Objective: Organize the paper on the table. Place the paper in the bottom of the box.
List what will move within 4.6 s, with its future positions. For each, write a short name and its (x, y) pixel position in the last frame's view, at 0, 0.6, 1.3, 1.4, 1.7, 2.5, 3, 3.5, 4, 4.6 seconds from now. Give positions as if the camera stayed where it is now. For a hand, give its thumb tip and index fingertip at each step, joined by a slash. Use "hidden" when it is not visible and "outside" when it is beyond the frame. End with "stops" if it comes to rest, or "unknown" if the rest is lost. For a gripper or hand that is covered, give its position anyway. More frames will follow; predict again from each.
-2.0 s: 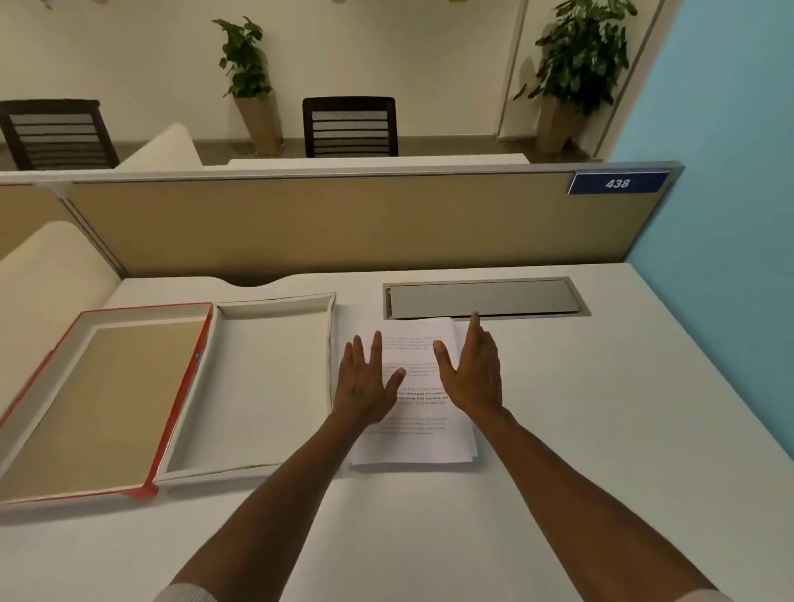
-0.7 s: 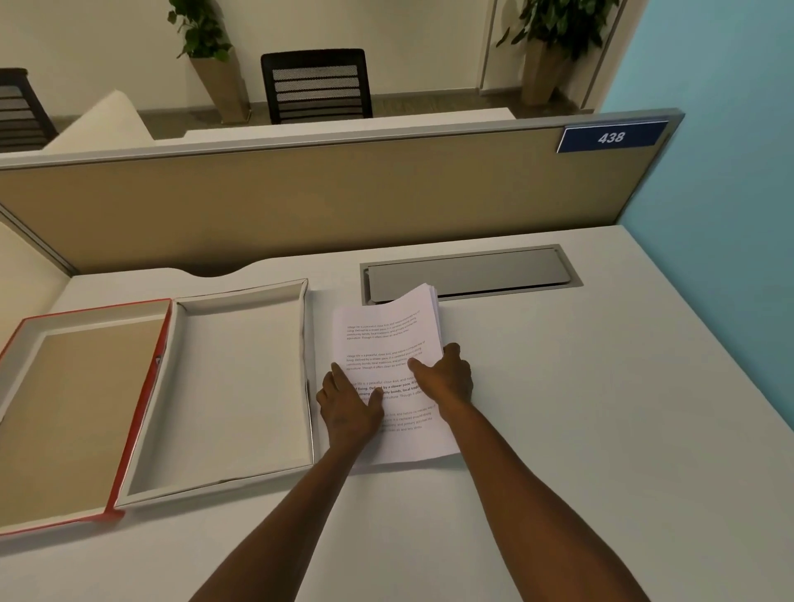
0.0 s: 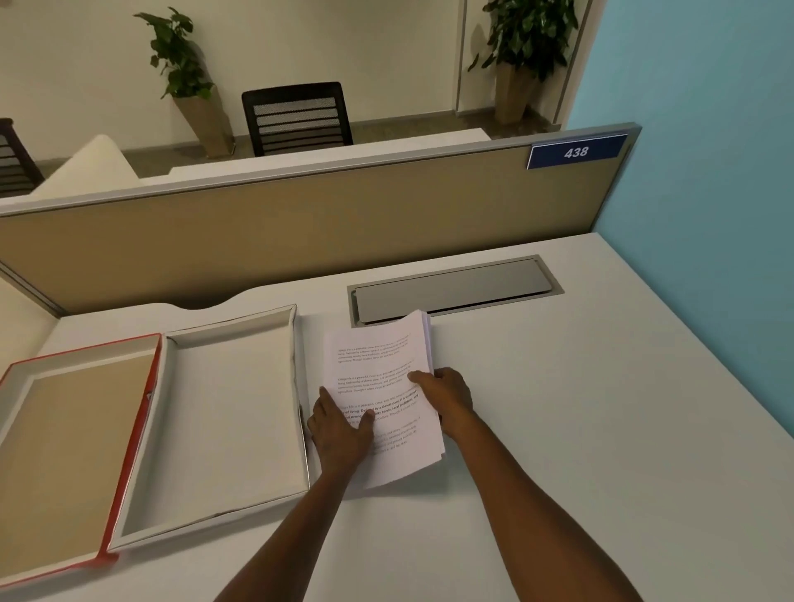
stack of printed white paper: (383, 400) (389, 407) (407, 388) (406, 389) (413, 392) (305, 417) (181, 412) (182, 406) (183, 414) (135, 447)
left hand: (372, 410)/(324, 389) (360, 370)/(339, 367) (371, 393)/(359, 366) (371, 393)/(360, 368) (376, 405)/(369, 378) (273, 392)/(257, 370) (165, 409)/(168, 386) (183, 399)/(176, 385) (193, 419)/(174, 387) (125, 452)/(115, 430)
right hand: (411, 375)/(421, 383) (425, 403)/(421, 377) (444, 390)/(449, 364) (442, 390)/(450, 366) (452, 406)/(462, 382) (364, 397)/(375, 374) (247, 388)/(268, 375) (240, 397)/(273, 385) (239, 426)/(265, 373) (178, 464)/(199, 424)

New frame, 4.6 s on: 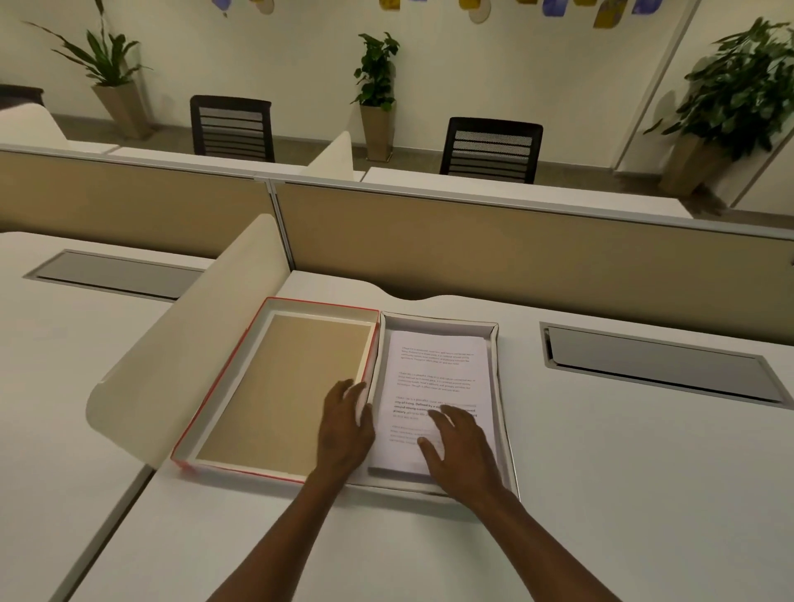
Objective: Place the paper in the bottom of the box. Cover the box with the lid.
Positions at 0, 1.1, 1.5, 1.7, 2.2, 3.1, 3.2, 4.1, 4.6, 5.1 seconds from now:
red-edged box lid: (288, 389) (292, 387) (294, 366) (308, 362) (379, 371) (439, 399) (440, 400) (435, 404) stops
left hand: (370, 407)/(361, 384) (205, 400)/(204, 382) (233, 365)/(236, 329) (278, 363)/(275, 321) (385, 374)/(374, 331) (385, 447)/(361, 417) (386, 446)/(361, 415) (387, 427)/(357, 396) (403, 419)/(381, 378) (401, 410)/(382, 369)
right hand: (420, 437)/(432, 407) (332, 473)/(349, 438) (332, 414)/(340, 397) (333, 362)/(340, 347) (395, 331)/(417, 324) (501, 434)/(515, 418) (501, 434)/(515, 418) (491, 444)/(513, 420) (464, 426)/(494, 395) (465, 388)/(494, 366)

